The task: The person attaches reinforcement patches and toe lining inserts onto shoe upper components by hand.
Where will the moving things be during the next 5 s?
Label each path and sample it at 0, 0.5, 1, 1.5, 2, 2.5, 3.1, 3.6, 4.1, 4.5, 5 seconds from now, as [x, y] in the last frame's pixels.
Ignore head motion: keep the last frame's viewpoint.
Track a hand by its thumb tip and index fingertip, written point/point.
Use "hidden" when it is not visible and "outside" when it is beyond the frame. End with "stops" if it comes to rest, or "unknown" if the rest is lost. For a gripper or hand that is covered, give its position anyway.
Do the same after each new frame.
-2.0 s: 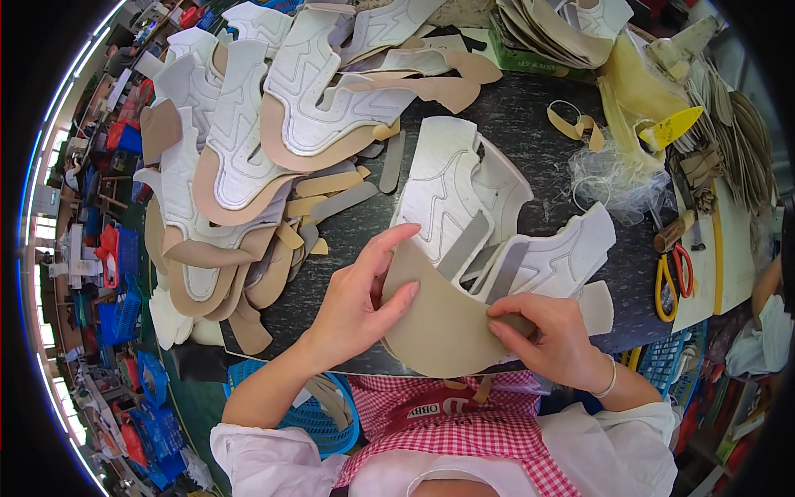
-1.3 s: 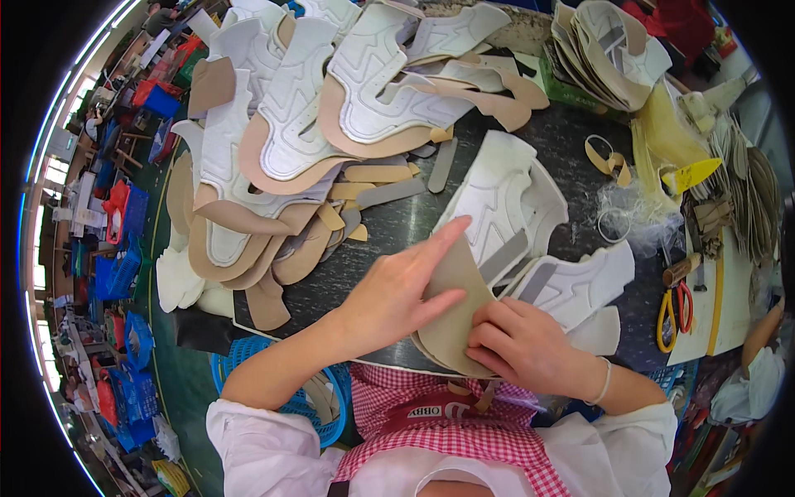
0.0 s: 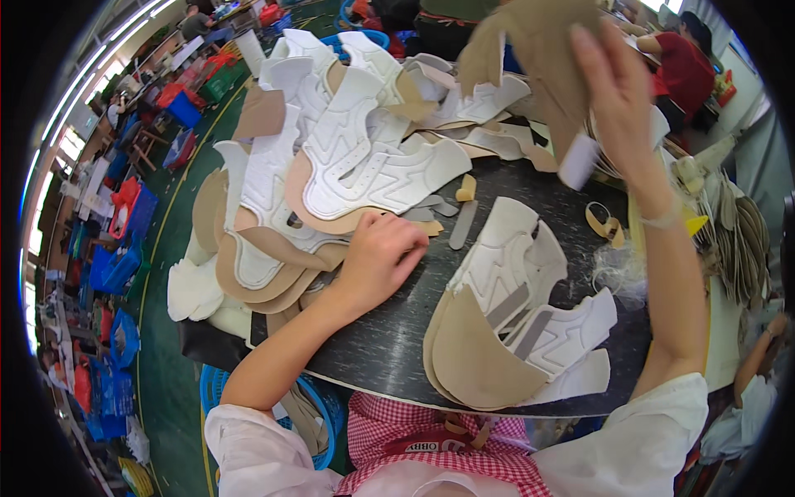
white shoe upper with tan edge: [540, 62] [459, 350] [495, 320] stops
gray reinforcement strip: hidden [420, 359] [482, 410] [506, 384] [505, 345] [510, 344] [501, 351] [513, 329] [525, 306] stops
gray reinforcement strip: [462, 225] [462, 225] [462, 225] [462, 225] [462, 225] [462, 225] [474, 234] [476, 367] [489, 341] [497, 324] [491, 312]
left hand: [414, 252]/[421, 240] [425, 365]/[444, 341] [480, 429]/[496, 397] [508, 412]/[534, 358] [490, 378]/[505, 343] [489, 367]/[497, 351] [447, 253]/[458, 242] [469, 382]/[458, 334] [409, 349]/[408, 327] [472, 339]/[474, 322] [464, 320]/[473, 308]
right hand: [577, 38]/[563, 25] [490, 380]/[481, 355] [492, 415]/[501, 414] [532, 395]/[539, 384] [528, 347]/[538, 342] [542, 332]/[558, 323] [532, 363]/[530, 347] [481, 359]/[491, 362] [507, 424]/[514, 404] [518, 325]/[528, 330] [528, 313]/[546, 315]

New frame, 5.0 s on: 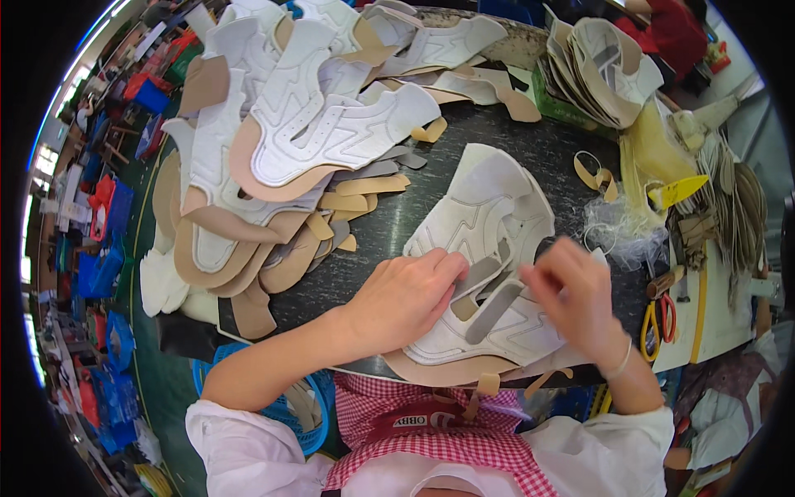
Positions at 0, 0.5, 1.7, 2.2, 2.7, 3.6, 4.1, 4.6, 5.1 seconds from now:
white shoe upper with tan edge: [472, 298] [472, 298] [472, 298] [472, 298] [472, 298] [472, 298] [472, 298] [486, 277] [489, 280]
white toe patch: hidden hidden [319, 342] [427, 373] [331, 367] [467, 334] [460, 327] [451, 329] [464, 343]
left hand: [446, 285]/[456, 271] [374, 341]/[362, 336] [133, 333]/[138, 287] [371, 445]/[335, 372] [243, 333]/[199, 277] [445, 322]/[461, 274] [408, 268]/[420, 224] [438, 389]/[450, 374] [417, 378]/[460, 356]
right hand: [519, 276]/[540, 279] [520, 343]/[490, 306] [331, 362]/[320, 343] [412, 375]/[421, 303] [411, 437]/[398, 410] [502, 332]/[503, 319] [483, 369]/[491, 343] [487, 357]/[490, 337] [495, 385]/[484, 362]

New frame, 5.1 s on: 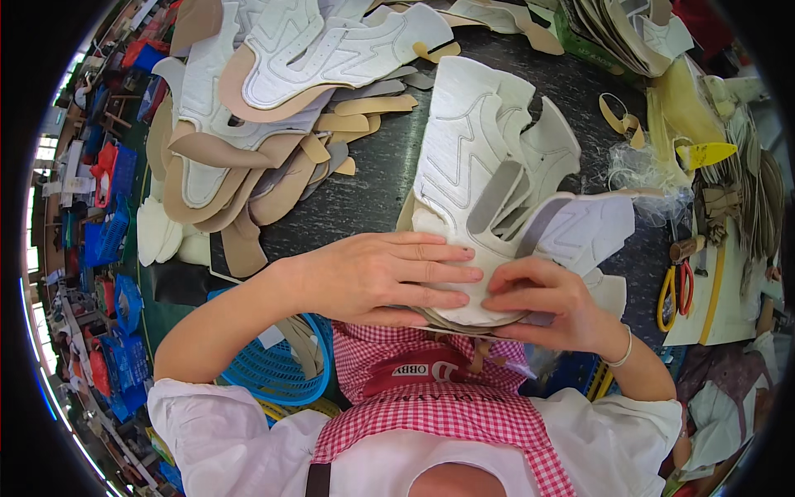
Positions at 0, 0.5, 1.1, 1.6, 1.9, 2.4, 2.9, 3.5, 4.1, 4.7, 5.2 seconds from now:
stack of shoe uppers: [515, 217] [515, 217] [515, 217] [515, 217] [515, 217] [515, 217] [515, 217] [515, 217] [515, 217] [544, 219] [669, 5]
white shoe upper with tan edge: [503, 211] [504, 211] [515, 212] [515, 212] [515, 212] [515, 212] [515, 212] [515, 212] [515, 212] [558, 188] hidden
white toe patch: [472, 283] [479, 289] [462, 272] [471, 264] [471, 264] [471, 264] [471, 264] hidden hidden hidden hidden
tan toe lining: hidden hidden [140, 165] [172, 106] [191, 108] [293, 363] [485, 294] [484, 284] [461, 257] [563, 225] hidden
left hand: [419, 322]/[467, 299] [402, 310]/[444, 300] [437, 290]/[445, 274] [188, 127]/[178, 126] [199, 112]/[187, 110] [307, 376]/[297, 344] [439, 254]/[454, 229] [448, 246]/[463, 222] [359, 158]/[370, 130] [425, 220]/[435, 167] unknown
right hand: [504, 335]/[493, 307] [509, 342]/[478, 325] [477, 325]/[455, 310] [473, 302]/[457, 289] [475, 310]/[456, 293] [406, 375]/[401, 325] [525, 293]/[532, 274] [545, 296]/[555, 266] [487, 335]/[470, 283] [583, 296]/[597, 242] [671, 178]/[677, 109]

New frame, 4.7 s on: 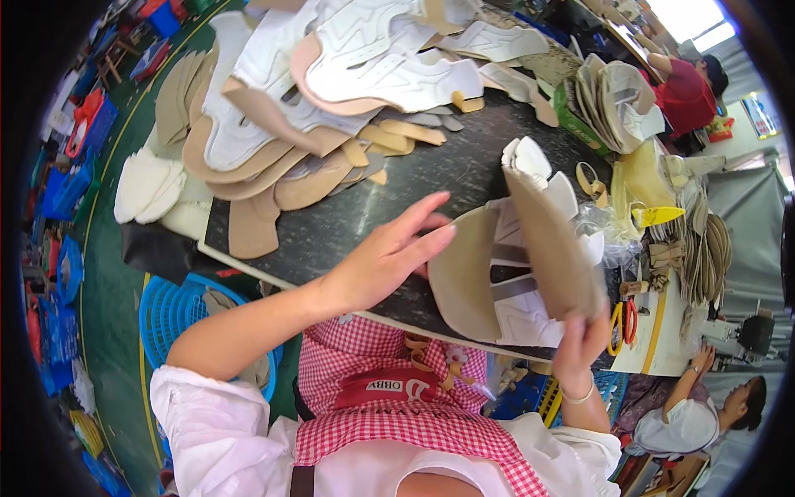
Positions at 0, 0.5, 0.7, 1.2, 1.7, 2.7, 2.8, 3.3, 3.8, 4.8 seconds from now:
stack of shoe uppers: [528, 255] [659, 121] [693, 85] [631, 101] stops
white shoe upper with tan edge: [515, 87] [515, 87] [515, 87] [510, 84] [571, 23] [453, 279] [471, 261] [471, 266] [465, 255] [465, 255]
gray reinforcement strip: hidden hidden hidden hidden hidden hidden hidden hidden [499, 222] [508, 296]
left hand: [451, 237]/[452, 199] [699, 154]/[671, 36] [627, 58]/[619, 30] [443, 113]/[450, 82] [466, 57]/outside [424, 319]/[455, 279] [428, 317]/[464, 277] [430, 307]/[466, 267] [472, 225]/[486, 219] [497, 318]/[500, 286]
right hand: [559, 313]/[570, 273] [634, 224]/[645, 182] [661, 133]/[669, 98] [497, 100]/[493, 82] [627, 63]/[626, 41] [475, 225]/[458, 191] [534, 174]/[529, 143] [541, 316]/[533, 301] [542, 270]/[551, 242] [508, 308]/[519, 305]

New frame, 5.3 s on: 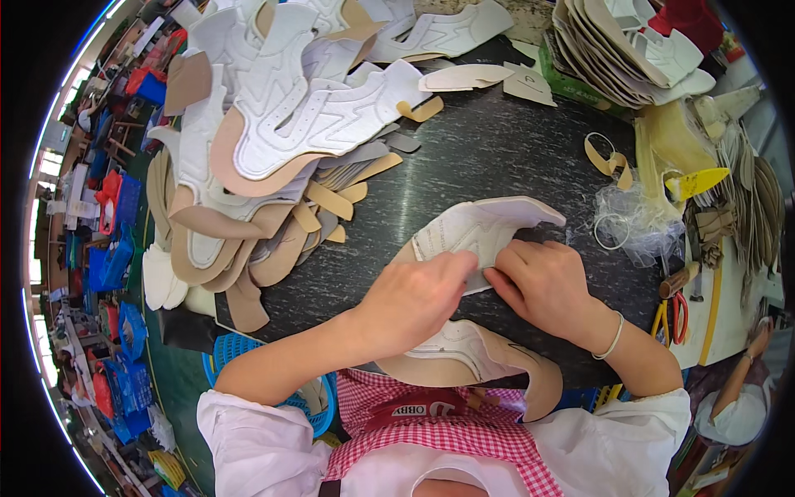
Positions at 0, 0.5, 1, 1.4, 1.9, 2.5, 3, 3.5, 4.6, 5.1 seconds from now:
gray reinforcement strip: hidden hidden [381, 163] [413, 182] [439, 313] [491, 347] [495, 313] [492, 317] hidden [501, 276]
white toe patch: hidden hidden hidden hidden hidden hidden hidden hidden [172, 276] [165, 294]
left hand: [464, 285]/[472, 268] [376, 171]/[372, 168] [389, 208]/[389, 192] [389, 192]/[426, 166] [419, 344]/[424, 296] [486, 360]/[487, 337] [491, 316]/[491, 303] [469, 328]/[467, 315] [185, 278]/[178, 270] [164, 263]/[170, 258]
right hand: [489, 276]/[510, 278] [492, 272]/[511, 272] [414, 146]/[422, 137] [431, 194]/[424, 197] [452, 338]/[463, 341] [519, 351]/[521, 330] [528, 342]/[530, 326] [520, 351]/[513, 322] [502, 311]/[483, 295] [199, 289]/[191, 285]

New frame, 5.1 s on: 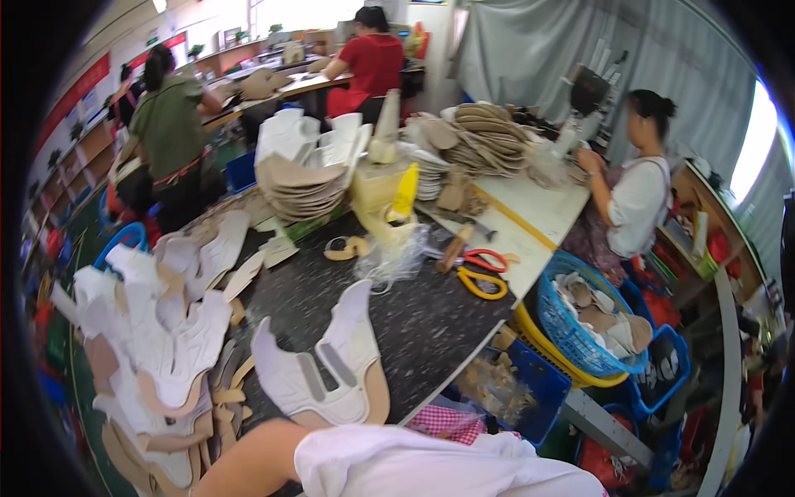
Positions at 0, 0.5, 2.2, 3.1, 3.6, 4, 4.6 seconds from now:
white toe patch: outside outside [243, 427] [350, 440] [358, 426] [348, 423] [335, 424]

